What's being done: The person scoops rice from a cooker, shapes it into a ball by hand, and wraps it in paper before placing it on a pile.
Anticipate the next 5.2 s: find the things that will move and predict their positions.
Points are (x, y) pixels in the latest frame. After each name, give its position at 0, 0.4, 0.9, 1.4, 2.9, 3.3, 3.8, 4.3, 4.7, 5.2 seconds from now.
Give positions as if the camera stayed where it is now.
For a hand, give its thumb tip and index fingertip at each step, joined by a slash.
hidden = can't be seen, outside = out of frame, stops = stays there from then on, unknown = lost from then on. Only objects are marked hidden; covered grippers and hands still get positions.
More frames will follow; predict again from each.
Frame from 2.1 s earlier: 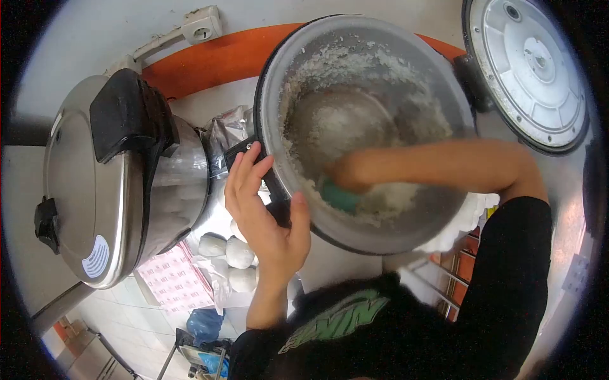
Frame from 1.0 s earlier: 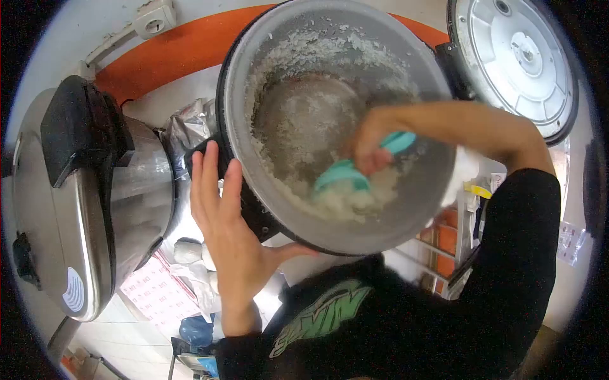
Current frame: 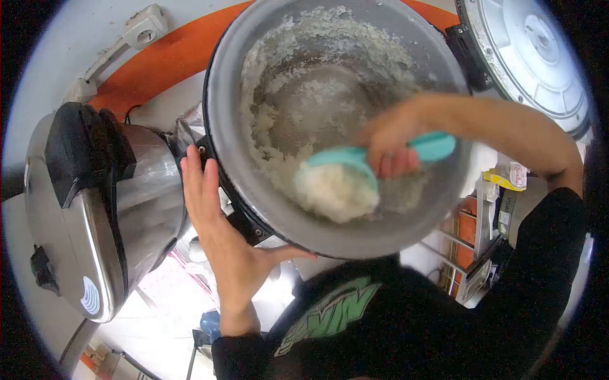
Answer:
teal plastic rice scoop: (352, 166) (339, 116) (341, 196) (395, 192) (392, 211) stops
ball of white rice: (335, 190) (314, 140) (337, 164) (369, 201) (323, 232) stops
white wrapping paper: hidden hidden hidden (349, 310) (336, 249) (342, 261) (342, 265) (336, 266) (342, 271) (333, 262)
left hand: (310, 244)/(207, 155) (310, 243)/(205, 160) (309, 245)/(216, 157) (319, 260)/(200, 189) (324, 276)/(320, 272) (325, 274)/(321, 272) (313, 276)/(312, 268) (299, 266)/(296, 267) (339, 274)/(336, 268) (306, 238)/(309, 228)
right hand: (370, 176)/(367, 180) (357, 126)/(352, 117) (372, 206)/(360, 185) (426, 211)/(407, 208) (395, 229)/(400, 206) (365, 260)/(360, 250) (372, 247)/(366, 246) (369, 242)/(364, 241) (356, 236)/(355, 229) (354, 232)/(352, 226)

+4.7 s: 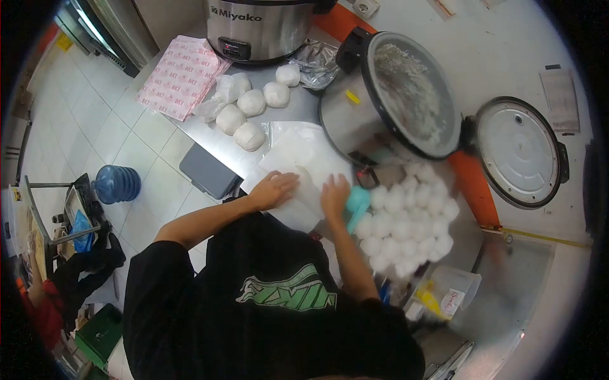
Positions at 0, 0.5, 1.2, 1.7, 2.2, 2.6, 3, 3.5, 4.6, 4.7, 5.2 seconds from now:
ball of white rice: (299, 179) (299, 179) (299, 173) (296, 185) (297, 175) (296, 177) (295, 172) (295, 174) (305, 179) (307, 180) (336, 201)
white wrapping paper: (299, 190) (298, 180) (296, 182) (291, 185) (304, 179) (305, 183) (302, 179) (307, 180) (320, 187) (321, 187) (351, 207)
left hand: (290, 194)/(298, 182) (301, 148)/(310, 144) (285, 192)/(292, 178) (292, 206)/(300, 183) (284, 170)/(291, 168) (282, 176)/(292, 170) (286, 166)/(292, 162) (291, 167)/(290, 163) (321, 187)/(316, 171) (326, 189)/(317, 172) (355, 192)/(355, 197)
right hand: (328, 184)/(333, 178) (326, 185)/(331, 177) (320, 177)/(322, 162) (304, 185)/(302, 172) (312, 196)/(312, 184) (311, 201)/(316, 190) (315, 183)/(319, 178) (314, 185)/(315, 183) (307, 202)/(313, 197) (307, 205)/(312, 199) (345, 210)/(351, 207)

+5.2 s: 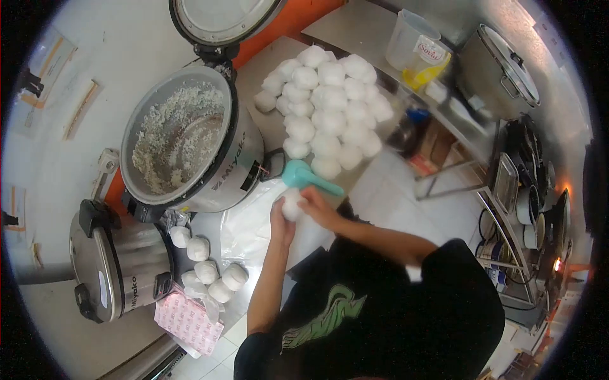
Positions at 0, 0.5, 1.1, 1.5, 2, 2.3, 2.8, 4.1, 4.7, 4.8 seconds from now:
teal plastic rice scoop: (303, 176) (303, 176) (303, 176) (303, 176) (303, 176) (303, 176) (303, 176) (180, 125) (192, 190) (212, 188)
ball of white rice: (293, 204) (296, 111) hidden hidden hidden hidden hidden hidden hidden hidden
white wrapping paper: (293, 204) (296, 111) hidden hidden hidden hidden hidden hidden hidden hidden
left hand: (279, 196)/(287, 191) (287, 99)/(284, 106) (320, 112)/(310, 111) (464, 117)/(465, 123) (472, 98)/(469, 104) (476, 95)/(473, 98) (478, 101)/(476, 102) (153, 223)/(134, 230) (143, 196)/(126, 198) (146, 196)/(127, 195)
right hand: (299, 204)/(298, 195) (379, 171)/(376, 167) (427, 131)/(426, 127) (447, 64)/(446, 61) (446, 67)/(447, 67) (441, 65)/(442, 64) (443, 60)/(443, 58) (181, 112)/(147, 108) (185, 172)/(173, 175) (203, 170)/(198, 174)

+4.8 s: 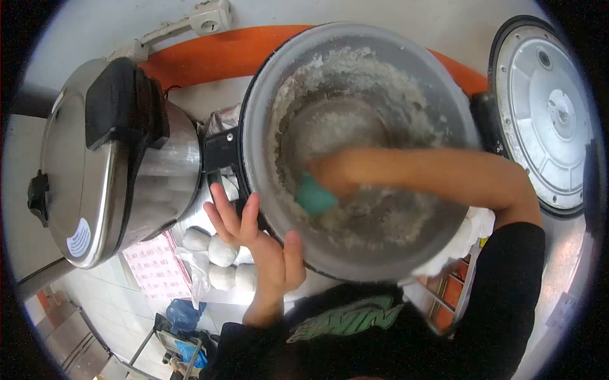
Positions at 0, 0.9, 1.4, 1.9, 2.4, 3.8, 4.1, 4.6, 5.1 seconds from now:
teal plastic rice scoop: (315, 195) (365, 179) (316, 199) (369, 189) (342, 205) (304, 259) (305, 263) (305, 267) (309, 274)
ball of white rice: hidden (337, 199) (303, 210) (348, 206) (328, 224) hidden hidden hidden hidden
white wrapping paper: (313, 262) (313, 262) (313, 262) (313, 262) (313, 262) (313, 262) (313, 262) (312, 266) (310, 277)
left hand: (292, 233)/(249, 190) (331, 282)/(247, 211) (326, 277)/(246, 210) (330, 274)/(245, 205) (325, 274)/(246, 206) (305, 295)/(279, 276) (303, 296)/(279, 278) (280, 266)/(285, 247) (283, 270)/(292, 247)
right hand: (340, 190)/(322, 177) (379, 187)/(381, 194) (339, 209)/(334, 210) (391, 206)/(385, 211) (366, 218)/(365, 221) (311, 277)/(315, 256) (312, 279)/(317, 262) (315, 278)/(312, 260) (322, 281)/(310, 270)

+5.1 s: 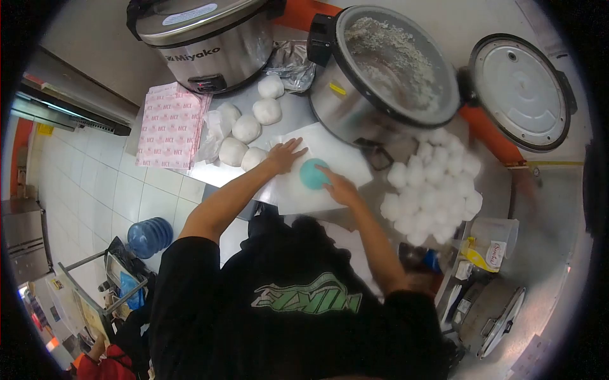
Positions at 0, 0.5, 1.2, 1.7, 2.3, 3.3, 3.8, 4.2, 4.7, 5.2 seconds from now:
teal plastic rice scoop: (315, 174) (325, 170) (378, 183) stops
ball of white rice: hidden hidden (312, 181) (312, 181) (312, 181) (312, 181) (306, 184) (307, 194) (311, 187) (316, 190)
white wrapping paper: (316, 173) (321, 177) (318, 182) (320, 195) (310, 200) (312, 194) (301, 193) (302, 194) (313, 191) (321, 195)
left hand: (289, 171)/(307, 150) (287, 171)/(304, 148) (291, 199)/(291, 195) (294, 194)/(295, 187) (278, 181)/(278, 184) (299, 163)/(306, 157) (312, 222)/(314, 199) (313, 220)/(312, 198) (295, 187)/(304, 182) (295, 197)/(300, 187)
right hand: (324, 185)/(319, 165) (329, 184)/(338, 162) (338, 210)/(338, 194) (348, 193)/(347, 182) (349, 207)/(347, 207) (347, 178)/(347, 171) (319, 184)/(315, 171) (316, 199)/(311, 185) (326, 203)/(321, 190) (329, 211)/(333, 200)

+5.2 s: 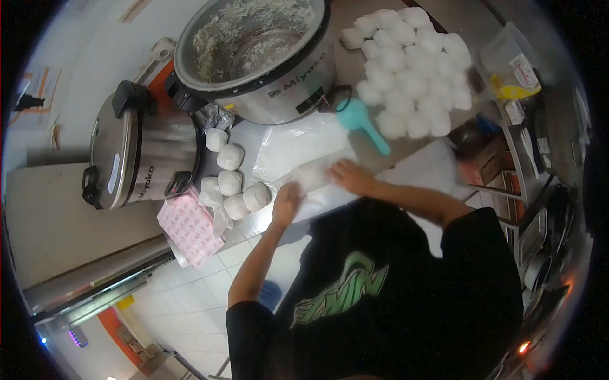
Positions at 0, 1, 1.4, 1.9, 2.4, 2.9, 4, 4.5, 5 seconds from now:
ball of white rice: (312, 176) (310, 173) (312, 173) (317, 167) (310, 156) (307, 172) (344, 148) (353, 52) (348, 60)
white wrapping paper: (313, 180) (311, 176) (313, 177) (317, 169) (310, 156) (307, 172) (344, 148) (353, 52) (348, 60)
left hand: (302, 197)/(299, 186) (297, 178)/(294, 178) (297, 179)/(295, 173) (306, 172)/(303, 162) (295, 171)/(294, 159) (291, 159)/(307, 151) (323, 140)/(336, 137) (307, 201)/(302, 196) (305, 244)/(306, 241)
right hand: (338, 182)/(333, 170) (325, 166)/(323, 163) (331, 173)/(330, 168) (334, 177)/(335, 167) (339, 155)/(334, 148) (325, 167)/(317, 161) (346, 152)/(348, 130) (345, 57)/(348, 39) (343, 59)/(338, 50)

